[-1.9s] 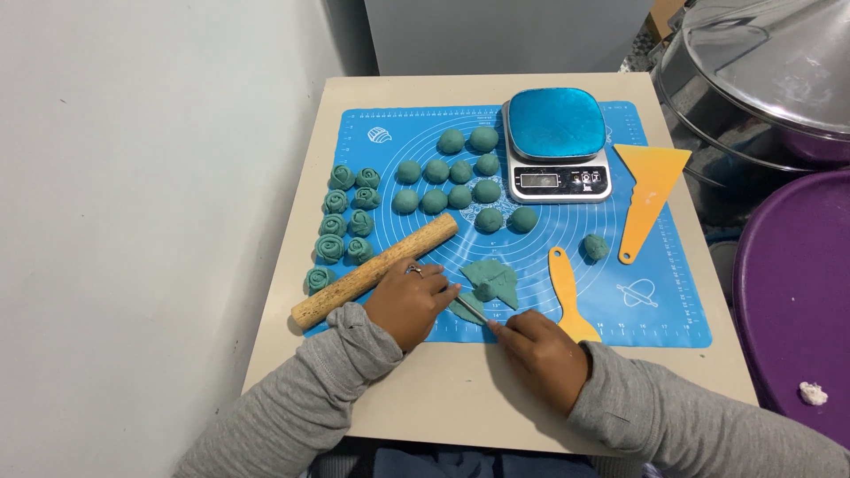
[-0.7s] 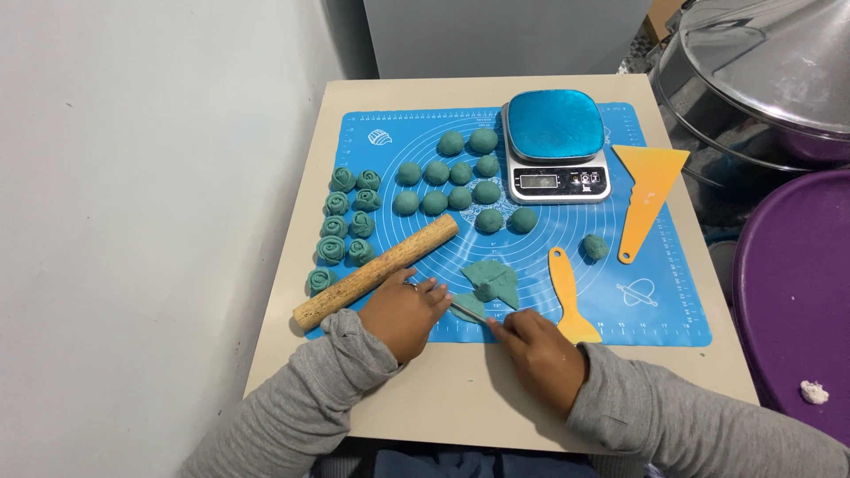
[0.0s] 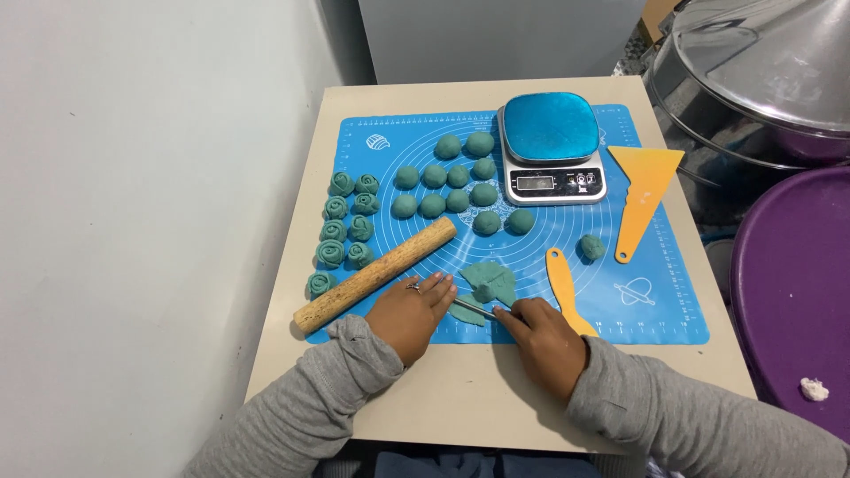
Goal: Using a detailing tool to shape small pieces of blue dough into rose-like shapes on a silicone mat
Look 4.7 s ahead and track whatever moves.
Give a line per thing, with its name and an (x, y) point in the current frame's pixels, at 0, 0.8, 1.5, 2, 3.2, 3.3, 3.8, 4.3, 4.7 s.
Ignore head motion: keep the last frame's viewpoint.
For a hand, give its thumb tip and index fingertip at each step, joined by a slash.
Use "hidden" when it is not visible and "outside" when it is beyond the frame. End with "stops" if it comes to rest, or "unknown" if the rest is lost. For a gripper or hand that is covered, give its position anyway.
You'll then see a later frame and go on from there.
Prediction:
left hand: (427, 324)/(456, 289) (428, 321)/(454, 299) (426, 326)/(462, 293) (431, 328)/(459, 301) (433, 337)/(460, 298) (434, 342)/(460, 300) (435, 342)/(460, 301) (436, 347)/(455, 315) (435, 340)/(459, 306)
right hand: (510, 326)/(498, 305) (508, 328)/(493, 312) (511, 325)/(497, 315) (515, 325)/(506, 312) (516, 327)/(504, 308) (514, 328)/(504, 312) (511, 329)/(505, 313) (507, 342)/(499, 326) (512, 333)/(501, 313)

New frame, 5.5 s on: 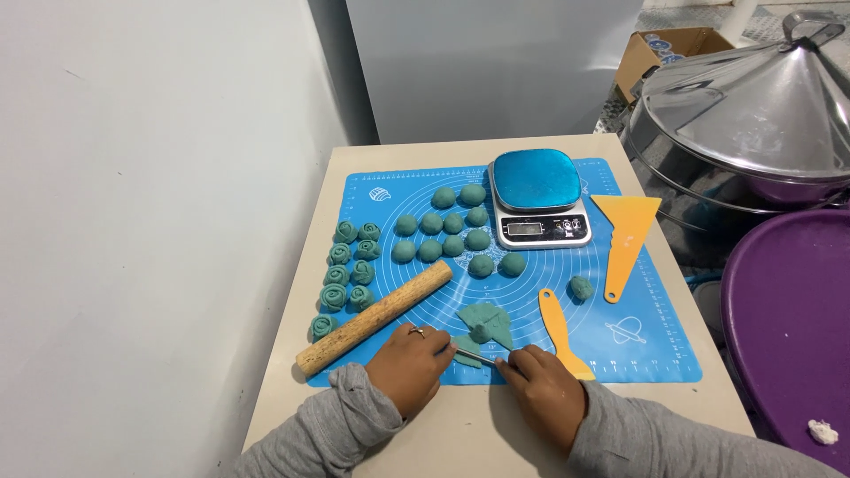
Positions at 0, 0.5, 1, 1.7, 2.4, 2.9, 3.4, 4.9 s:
left hand: (436, 366)/(455, 345) (435, 372)/(457, 342) (451, 376)/(432, 374) (449, 384)/(445, 361) (451, 398)/(458, 339) (449, 385)/(451, 348) (447, 379)/(446, 357) (449, 381)/(457, 343)
right hand: (509, 377)/(497, 356) (516, 367)/(501, 345) (499, 387)/(492, 373) (493, 397)/(488, 380) (509, 372)/(496, 355) (489, 385)/(490, 377) (491, 390)/(490, 381) (498, 382)/(491, 368)

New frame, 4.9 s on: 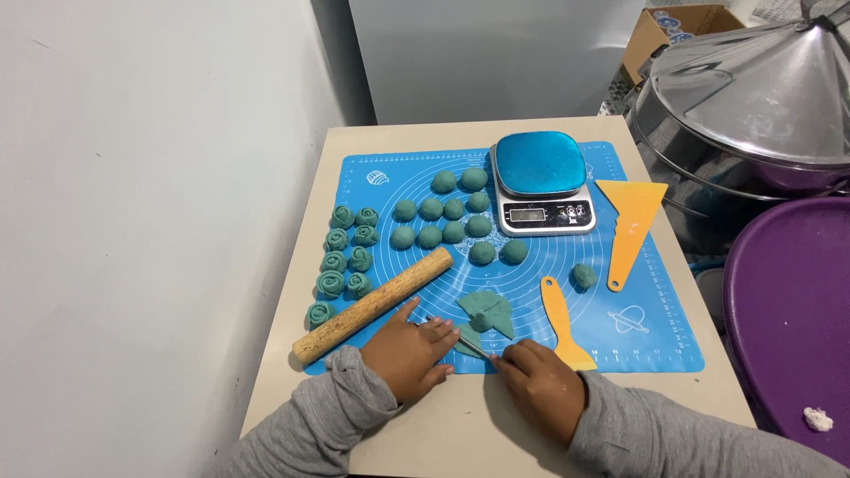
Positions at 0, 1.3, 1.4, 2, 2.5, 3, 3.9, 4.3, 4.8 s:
left hand: (450, 370)/(458, 332) (457, 345)/(458, 333) (461, 343)/(460, 330) (464, 336)/(466, 319) (462, 343)/(463, 327) (460, 343)/(456, 331) (454, 337)/(463, 317) (455, 349)/(447, 320) (453, 355)/(446, 325)
right hand: (499, 371)/(492, 357) (502, 354)/(502, 352) (503, 353)/(500, 347) (507, 353)/(497, 342) (512, 350)/(498, 340) (500, 359)/(495, 348) (506, 351)/(498, 336) (507, 356)/(491, 343) (495, 366)/(487, 356)

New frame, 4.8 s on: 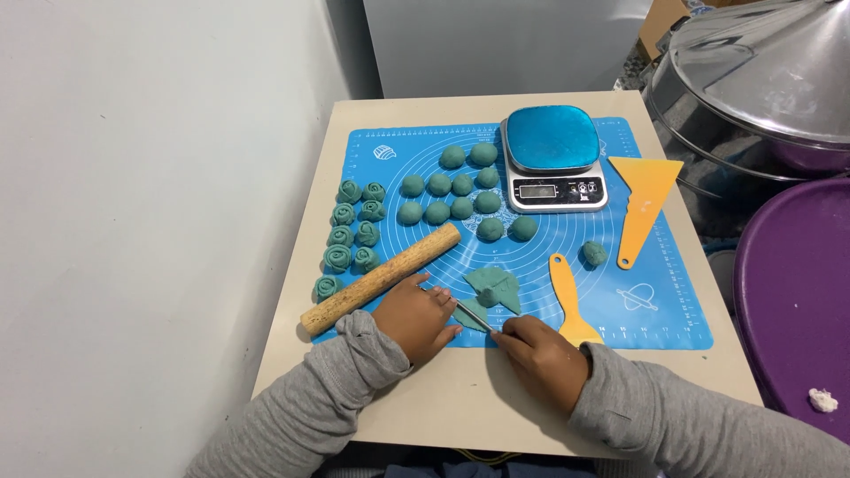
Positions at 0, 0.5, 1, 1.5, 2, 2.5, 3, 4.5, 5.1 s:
left hand: (460, 331)/(453, 302) (465, 333)/(468, 288) (463, 334)/(467, 290) (465, 343)/(450, 312) (466, 341)/(449, 317) (461, 338)/(463, 300) (457, 330)/(441, 320) (460, 350)/(448, 319) (460, 343)/(451, 320)
right hand: (502, 343)/(495, 333) (515, 330)/(503, 316) (519, 325)/(509, 313) (510, 339)/(499, 326) (508, 335)/(503, 326) (516, 328)/(510, 320) (505, 341)/(505, 337) (507, 344)/(499, 336) (514, 329)/(507, 320)

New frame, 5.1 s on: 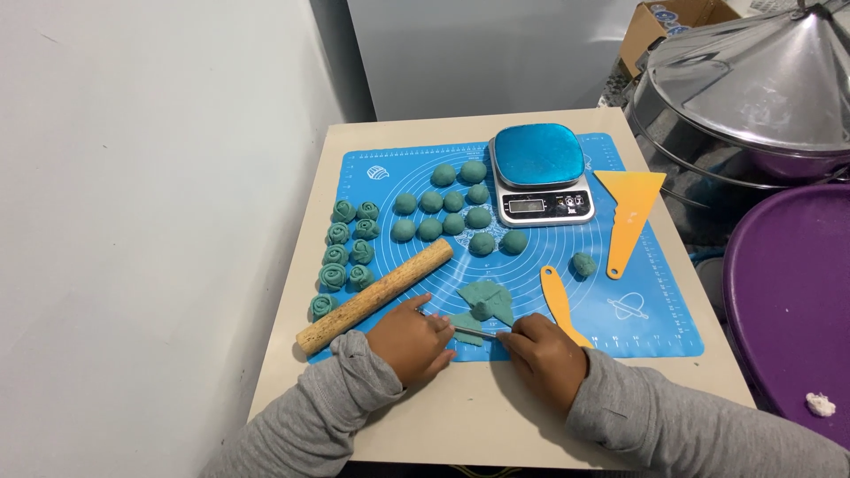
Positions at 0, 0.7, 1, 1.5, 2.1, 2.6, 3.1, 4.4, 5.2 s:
thin metal detailing rod: (479, 333) (478, 336) (481, 330) (478, 339) (480, 339) (475, 340) (479, 323) (506, 286) (492, 284)
left hand: (454, 356)/(445, 333) (458, 369)/(451, 333) (455, 376)/(459, 321) (456, 372)/(449, 337) (456, 376)/(456, 331) (458, 393)/(450, 336) (476, 389)/(459, 309) (449, 310)/(469, 286) (471, 293)/(471, 286)
right hand: (507, 341)/(500, 332) (503, 345)/(498, 336) (511, 333)/(500, 324) (505, 346)/(496, 338) (506, 345)/(498, 338) (500, 351)/(495, 342) (509, 331)/(496, 321) (543, 311)/(529, 297) (507, 301)/(504, 286)

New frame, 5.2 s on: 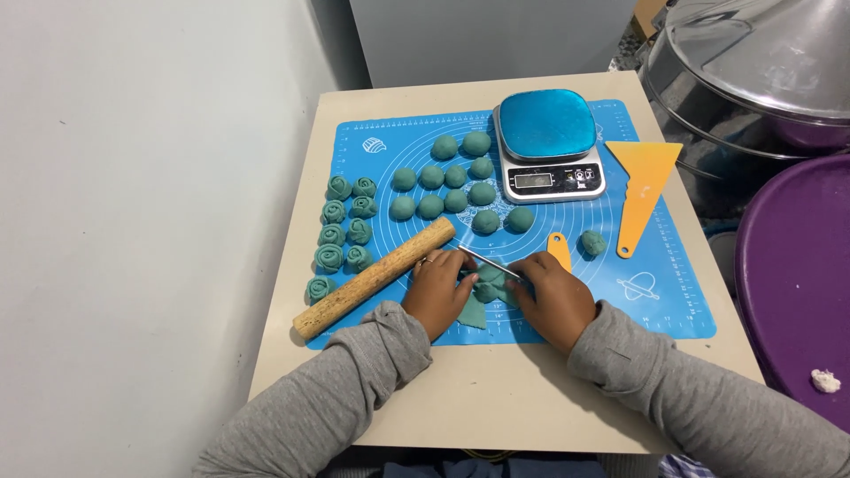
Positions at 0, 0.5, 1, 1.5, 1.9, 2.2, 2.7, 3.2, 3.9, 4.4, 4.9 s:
left hand: (474, 275)/(474, 268) (472, 273)/(474, 280) (473, 275)/(479, 271) (456, 288)/(465, 274) (465, 310)/(469, 285) (471, 314)/(472, 286) (472, 328)/(468, 290) (487, 328)/(469, 287) (491, 318)/(459, 273) (494, 322)/(459, 279) (489, 310)/(460, 280)
right hand: (513, 283)/(509, 268) (517, 290)/(507, 270) (522, 292)/(518, 269) (530, 271)/(516, 260) (516, 281)/(502, 270) (514, 282)/(501, 272) (521, 292)/(503, 277) (531, 298)/(497, 269) (518, 294)/(492, 261) (531, 288)/(505, 264) (524, 284)/(503, 262)

